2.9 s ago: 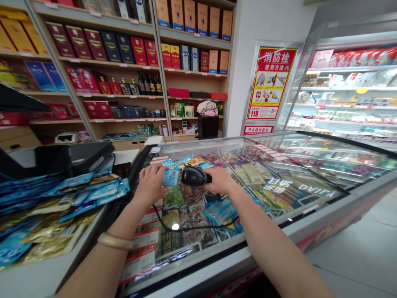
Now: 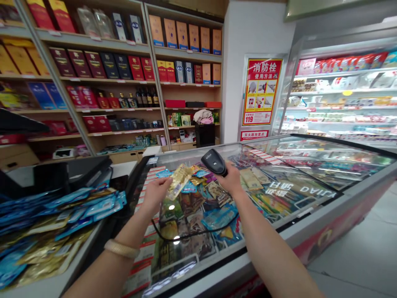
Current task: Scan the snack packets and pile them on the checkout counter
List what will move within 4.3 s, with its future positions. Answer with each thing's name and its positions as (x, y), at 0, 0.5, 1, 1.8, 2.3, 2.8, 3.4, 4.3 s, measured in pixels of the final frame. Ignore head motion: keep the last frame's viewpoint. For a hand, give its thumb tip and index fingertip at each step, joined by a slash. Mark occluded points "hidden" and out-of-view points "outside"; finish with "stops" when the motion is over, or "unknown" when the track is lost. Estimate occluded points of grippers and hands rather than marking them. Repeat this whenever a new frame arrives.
black barcode scanner: (215, 162) (188, 187) (181, 195) (181, 195) (204, 172) (206, 169) (205, 169) (188, 189)
gold snack packet: (180, 180) (145, 179) (146, 181) (146, 182) (79, 179) hidden hidden hidden
blue snack packet: (189, 188) (189, 188) (189, 188) (189, 188) (189, 188) (189, 188) (189, 186) (156, 187)
left hand: (174, 179)/(174, 182) (138, 184)/(139, 182) (139, 185)/(139, 183) (139, 186)/(140, 184) (73, 182)/(74, 187) (103, 185)/(98, 183) (193, 188)/(181, 188) (155, 186)/(154, 184)
right hand: (214, 173)/(216, 169) (194, 197)/(192, 192) (188, 205)/(188, 199) (187, 205)/(188, 198) (206, 182)/(205, 177) (208, 179)/(209, 174) (207, 179)/(210, 176) (194, 198)/(192, 191)

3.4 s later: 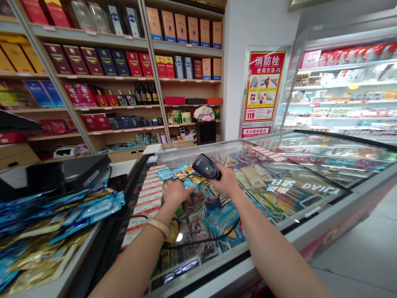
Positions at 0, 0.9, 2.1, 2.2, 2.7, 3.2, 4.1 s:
black barcode scanner: (206, 167) (189, 188) (195, 183) (196, 182) (198, 181) (202, 173) (190, 182)
blue snack packet: (189, 185) (154, 187) (120, 177) (117, 177) (51, 199) hidden hidden
blue snack packet: (164, 174) (164, 174) (164, 174) (164, 174) (164, 174) (164, 174) (148, 177)
left hand: (194, 187)/(182, 187) (154, 186)/(153, 183) unknown
right hand: (208, 178)/(211, 174) (195, 198)/(193, 191) (199, 194)/(197, 187) (199, 193)/(198, 187) (202, 192)/(199, 185) (206, 183)/(205, 178) (196, 194)/(195, 187)

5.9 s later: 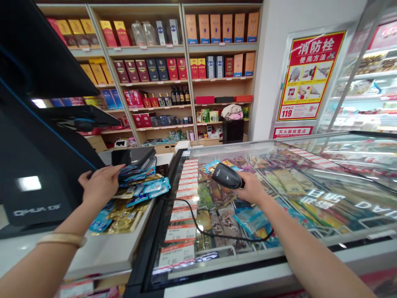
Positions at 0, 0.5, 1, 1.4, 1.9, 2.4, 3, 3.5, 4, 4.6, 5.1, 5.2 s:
black barcode scanner: (227, 176) (240, 165) (239, 164) (236, 166) (223, 174) (223, 174) (228, 174) (230, 173) (242, 162) (238, 164) (225, 174) (222, 177)
gold snack packet: hidden (217, 168) (221, 167) (206, 161) (195, 168) (198, 170) (139, 169) (130, 174) hidden hidden hidden hidden
blue snack packet: hidden hidden hidden (213, 167) (213, 167) (213, 167) (213, 167) (213, 167) (213, 167) (212, 165) (196, 172) (193, 174)
left hand: (117, 171)/(124, 167) (172, 161)/(171, 156) (216, 172)/(215, 169) (201, 167)/(202, 170) (190, 175)/(190, 180) (194, 178)/(194, 181) (128, 176)/(131, 172) (117, 188)/(123, 176) (188, 166)/(185, 158) (210, 173)/(201, 167) (189, 173)/(186, 172) (189, 174)/(186, 173)
right hand: (232, 186)/(230, 182) (244, 176)/(242, 167) (243, 175)/(242, 167) (240, 177)/(239, 171) (228, 187)/(226, 180) (227, 187)/(226, 179) (232, 185)/(230, 180) (234, 184)/(231, 178) (243, 173)/(244, 168) (242, 175)/(241, 167) (231, 185)/(230, 178) (228, 188)/(227, 179)

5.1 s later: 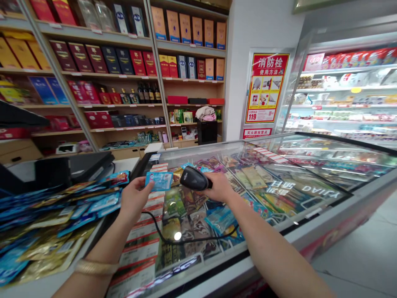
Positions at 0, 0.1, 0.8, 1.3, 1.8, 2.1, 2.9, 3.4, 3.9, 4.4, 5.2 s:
black barcode scanner: (194, 179) (192, 182) (189, 186) (199, 179) (208, 171) (210, 163) (212, 168) (201, 175) (197, 174) (198, 174) (205, 175)
blue snack packet: (159, 180) (155, 183) (161, 185) (128, 181) (30, 201) hidden hidden hidden hidden hidden hidden
gold snack packet: hidden hidden hidden (178, 175) (178, 175) (178, 175) (179, 173) (169, 175) (175, 174) (176, 175) (40, 195)
left hand: (153, 183)/(150, 182) (152, 184)/(150, 183) (157, 186)/(154, 185) (124, 184)/(122, 181) (28, 205)/(49, 199) (79, 186)/(89, 175) (180, 178)/(168, 176) (163, 186)/(159, 187) (170, 187)/(165, 187) (170, 187)/(165, 187) (21, 196)/(29, 198)
right hand: (201, 190)/(200, 183) (198, 193)/(196, 184) (194, 197)/(195, 189) (203, 188)/(203, 183) (212, 181)/(210, 173) (214, 174)/(213, 168) (217, 178)/(215, 172) (207, 184)/(205, 178) (203, 184)/(201, 178) (203, 184)/(200, 177) (210, 183)/(206, 176)

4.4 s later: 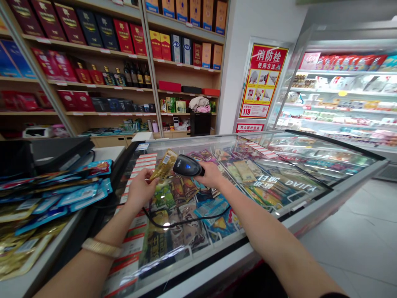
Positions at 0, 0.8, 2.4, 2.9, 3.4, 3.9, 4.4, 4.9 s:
black barcode scanner: (188, 166) (196, 167) (200, 161) (188, 172) (187, 175) (188, 174) (194, 172) (194, 173)
gold snack packet: (164, 166) outside hidden hidden hidden hidden hidden hidden
blue snack packet: (177, 160) (177, 160) (168, 164) (152, 171) (154, 171) (155, 171) (87, 163) outside
left hand: (157, 180)/(152, 179) outside (163, 170)/(161, 164) (149, 178)/(143, 173) (151, 178)/(146, 173) (151, 179)/(146, 173) (81, 169)/(80, 164) outside
right hand: (193, 177)/(191, 169) (201, 176)/(196, 169) (204, 171)/(203, 164) (194, 182)/(193, 175) (193, 184)/(190, 176) (192, 184)/(191, 176) (199, 181)/(196, 175) (199, 181)/(196, 176)

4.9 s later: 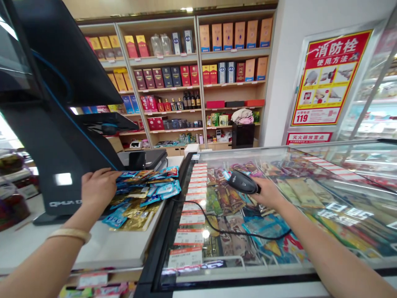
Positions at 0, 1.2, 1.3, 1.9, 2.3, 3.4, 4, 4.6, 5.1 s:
black barcode scanner: (243, 183) (248, 174) (248, 174) (237, 182) (235, 184) (245, 179) (250, 174) (256, 168) (252, 170)
blue snack packet: (226, 175) (227, 174) (227, 173) (210, 174) (211, 175) (140, 157) (139, 166) stops
left hand: (114, 178)/(122, 176) (220, 176)/(221, 175) (221, 177)/(219, 177) (206, 173)/(201, 174) (209, 177)/(203, 176) (135, 161)/(135, 162) (130, 164)/(133, 156) (231, 183)/(233, 169) (221, 190)/(221, 188)
right hand: (249, 192)/(245, 186) (254, 184)/(253, 179) (254, 184)/(253, 179) (244, 193)/(241, 184) (240, 195)/(238, 185) (250, 189)/(246, 183) (256, 185)/(252, 177) (260, 178)/(261, 172) (258, 180)/(257, 175)

